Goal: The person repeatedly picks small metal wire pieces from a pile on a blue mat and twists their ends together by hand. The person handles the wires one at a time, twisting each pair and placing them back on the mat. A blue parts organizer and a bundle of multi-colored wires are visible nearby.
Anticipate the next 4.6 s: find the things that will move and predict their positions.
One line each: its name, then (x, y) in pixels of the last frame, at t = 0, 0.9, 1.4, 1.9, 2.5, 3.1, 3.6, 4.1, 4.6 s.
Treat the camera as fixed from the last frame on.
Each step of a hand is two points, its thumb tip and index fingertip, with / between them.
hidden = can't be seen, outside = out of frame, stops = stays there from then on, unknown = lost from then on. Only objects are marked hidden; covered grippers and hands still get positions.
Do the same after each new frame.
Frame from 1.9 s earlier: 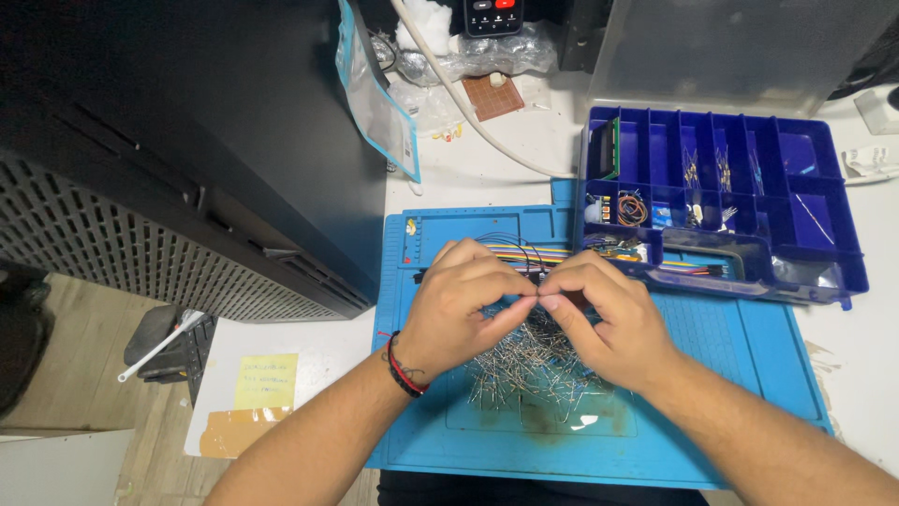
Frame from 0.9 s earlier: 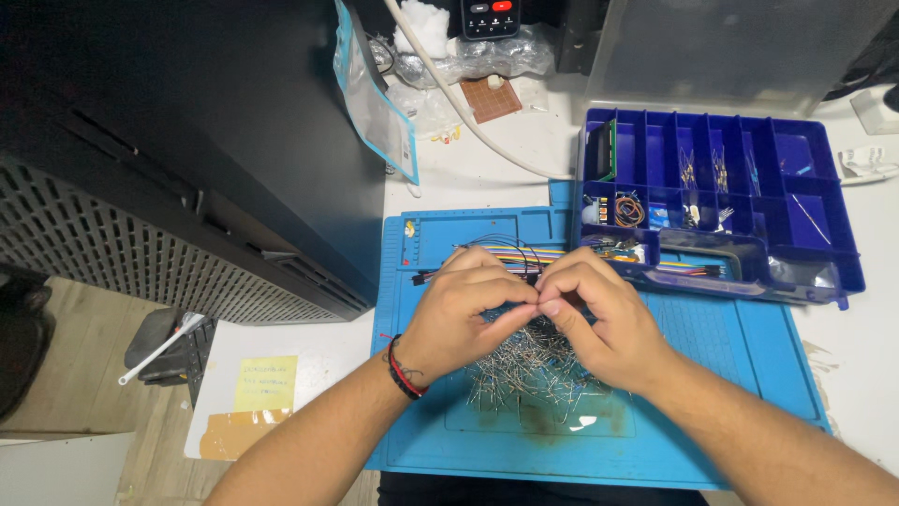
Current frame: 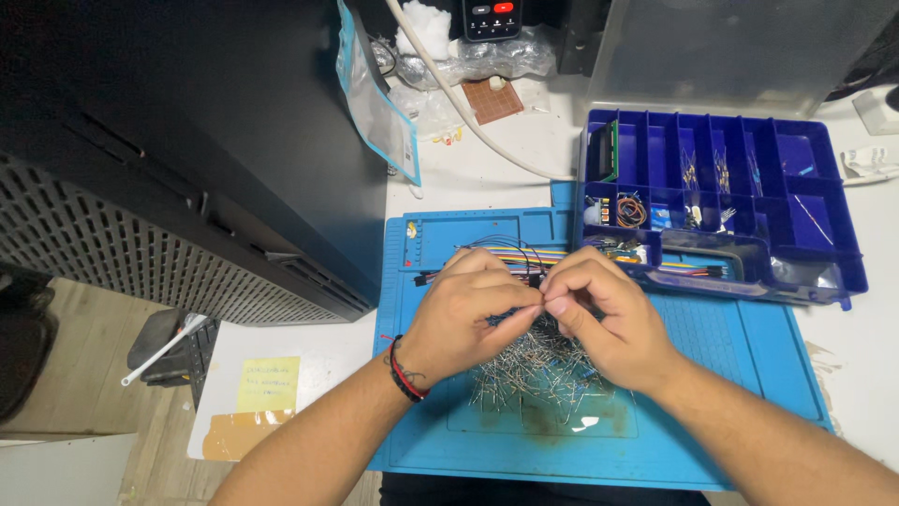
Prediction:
left hand: (537, 305)/(541, 302) (535, 296)/(536, 283) (537, 301)/(543, 284) (534, 295)/(538, 284) (536, 304)/(548, 297) (535, 299)/(540, 301) (534, 299)/(539, 297) (533, 300)/(538, 296) (537, 293)/(537, 287)
right hand: (553, 298)/(550, 307) (544, 312)/(546, 254) (532, 321)/(534, 257) (533, 325)/(532, 259) (549, 300)/(543, 300) (551, 294)/(546, 303) (553, 293)/(545, 302) (555, 292)/(547, 299) (537, 317)/(537, 263)

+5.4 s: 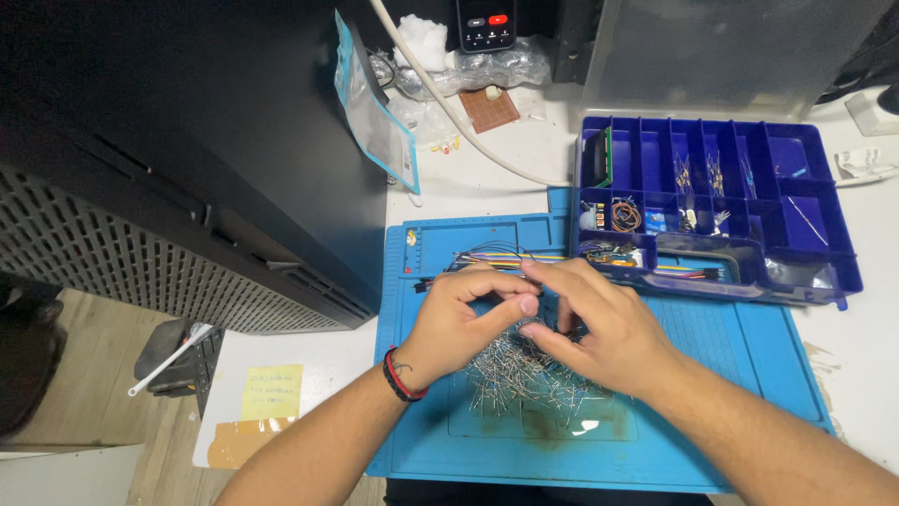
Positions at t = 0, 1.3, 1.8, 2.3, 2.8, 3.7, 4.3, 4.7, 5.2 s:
small resistor with wire leads: (525, 295) (524, 296) (646, 195) hidden hidden hidden hidden hidden hidden
left hand: (535, 302)/(536, 291) (527, 297)/(534, 293) (489, 267)/(503, 291) (492, 267)/(505, 289) (461, 270)/(480, 263) (519, 329)/(511, 327) (530, 319)/(517, 321) (531, 310)/(529, 304) (524, 303)/(520, 304)
right hand: (531, 325)/(527, 268) (533, 327)/(529, 271) (635, 232)/(651, 159) (711, 181)/(738, 106) (656, 215)/(646, 191) (549, 357)/(551, 330) (547, 317)/(545, 310) (551, 313)/(548, 309) (548, 306)/(548, 300)

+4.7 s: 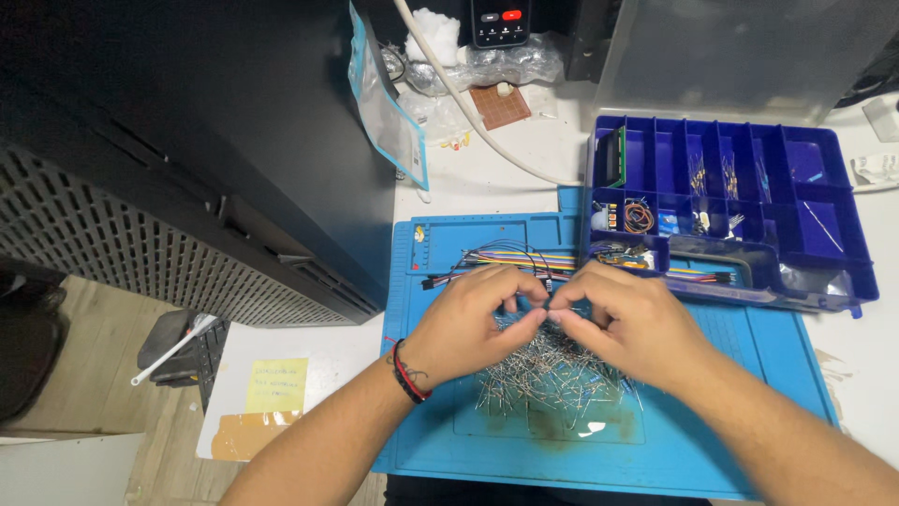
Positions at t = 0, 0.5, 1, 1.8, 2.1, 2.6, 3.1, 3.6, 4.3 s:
small resistor with wire leads: (548, 309) (545, 300) (551, 306) (564, 319) (565, 326) (564, 321) (561, 317) (560, 313) (556, 309)
left hand: (542, 310)/(540, 304) (535, 302)/(531, 303) (542, 312)/(545, 305) (560, 325)/(566, 314) (554, 324)/(564, 320) (558, 326)/(566, 315) (556, 322)/(562, 314) (558, 323)/(562, 309) (549, 310)/(552, 306)
right hand: (561, 313)/(558, 309) (559, 306)/(558, 299) (559, 306)/(559, 305) (560, 318)/(567, 323) (563, 322)/(570, 328) (562, 320)/(573, 326) (567, 313)/(571, 319) (567, 312)/(570, 316) (565, 306)/(565, 307)

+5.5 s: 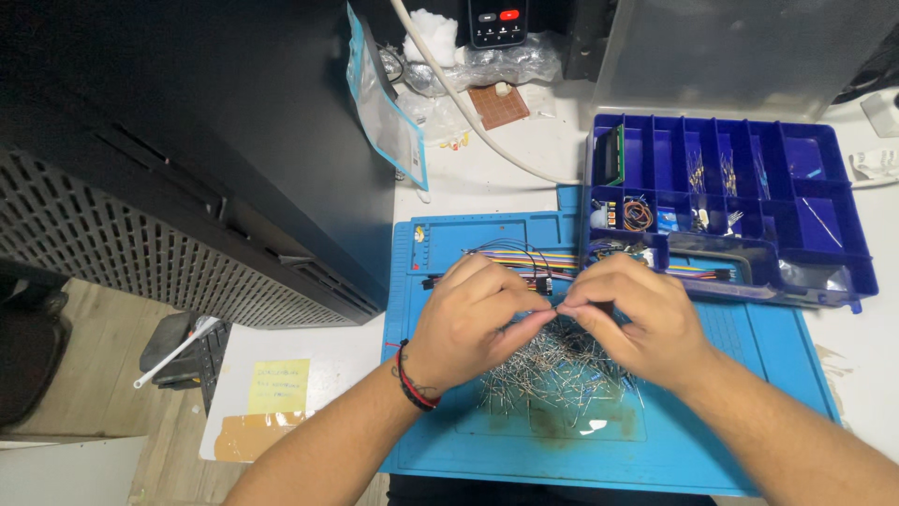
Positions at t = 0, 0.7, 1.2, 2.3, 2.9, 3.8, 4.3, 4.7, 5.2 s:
small resistor with wire leads: (555, 309) (554, 303) (554, 302) (541, 299) (539, 299) hidden hidden hidden hidden
left hand: (547, 309)/(545, 305) (544, 305)/(545, 297) (548, 306)/(550, 302) (546, 300)/(547, 298) (546, 298)/(555, 299) (519, 275)/(527, 260) (561, 349)/(553, 339) (549, 348)/(544, 332) (557, 335)/(555, 317)
right hand: (567, 299)/(565, 305) (565, 300)/(560, 298) (565, 301)/(556, 294) (545, 326)/(548, 269) (544, 326)/(544, 268) (710, 180)/(743, 106) (618, 282)/(618, 282) (580, 367)/(576, 327) (573, 330)/(575, 326)

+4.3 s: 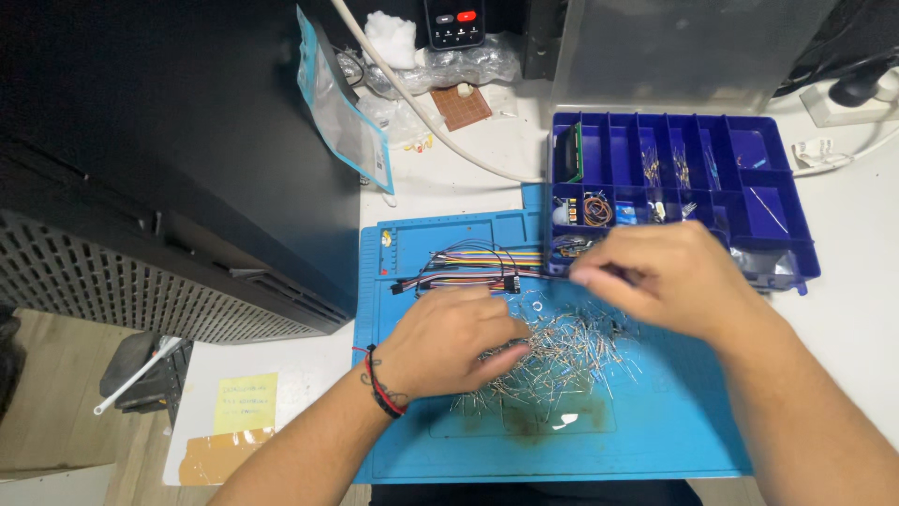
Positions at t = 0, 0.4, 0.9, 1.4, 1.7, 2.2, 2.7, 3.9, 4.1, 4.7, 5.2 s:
small resistor with wire leads: hidden hidden (529, 325) (526, 308) (525, 308) (519, 303) stops
left hand: (526, 348)/(519, 338) (516, 347)/(511, 331) (522, 333)/(520, 316) (524, 320)/(527, 296) (519, 310)/(523, 303) (512, 302)/(513, 292) (514, 304)/(518, 295) (511, 303)/(515, 303) (507, 299)/(514, 299) (507, 297)/(511, 294) (511, 303)/(509, 284)
right hand: (578, 278)/(578, 278) (548, 364)/(542, 324) (539, 328)/(541, 323) (536, 301)/(531, 302) (535, 305)/(532, 303) (531, 302)/(529, 303) (528, 299)/(532, 299) (528, 308)/(533, 311) (529, 306)/(531, 310) (533, 304)/(537, 290) (519, 308)/(515, 299)

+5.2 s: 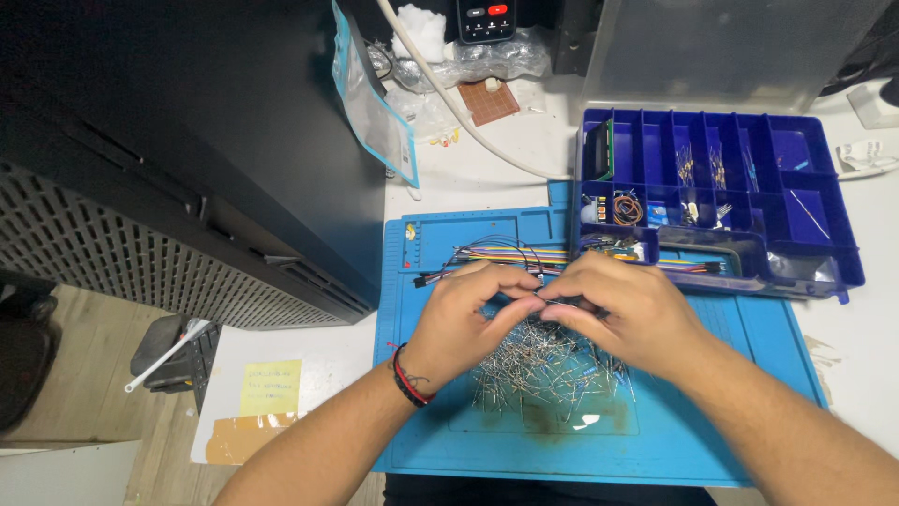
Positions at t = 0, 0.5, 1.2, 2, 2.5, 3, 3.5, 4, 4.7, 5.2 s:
small resistor with wire leads: (542, 298) (546, 296) (547, 302) (556, 303) (551, 310) (552, 313) (552, 305) (551, 306) (736, 148) hidden
left hand: (538, 300)/(537, 281) (545, 308)/(546, 275) (540, 303)/(545, 299) (543, 305)/(554, 302) (541, 303)/(553, 301) (541, 306)/(554, 307) (543, 308)/(554, 302) (538, 305)/(551, 302) (532, 291)/(535, 282) (511, 311)/(529, 304)
right hand: (546, 305)/(543, 296) (558, 291)/(554, 291) (550, 305)/(556, 302) (551, 304)/(563, 304) (550, 309)/(560, 315) (550, 312)/(563, 320) (553, 304)/(562, 310) (554, 303)/(562, 311) (739, 164)/(746, 149) (586, 298)/(584, 288)

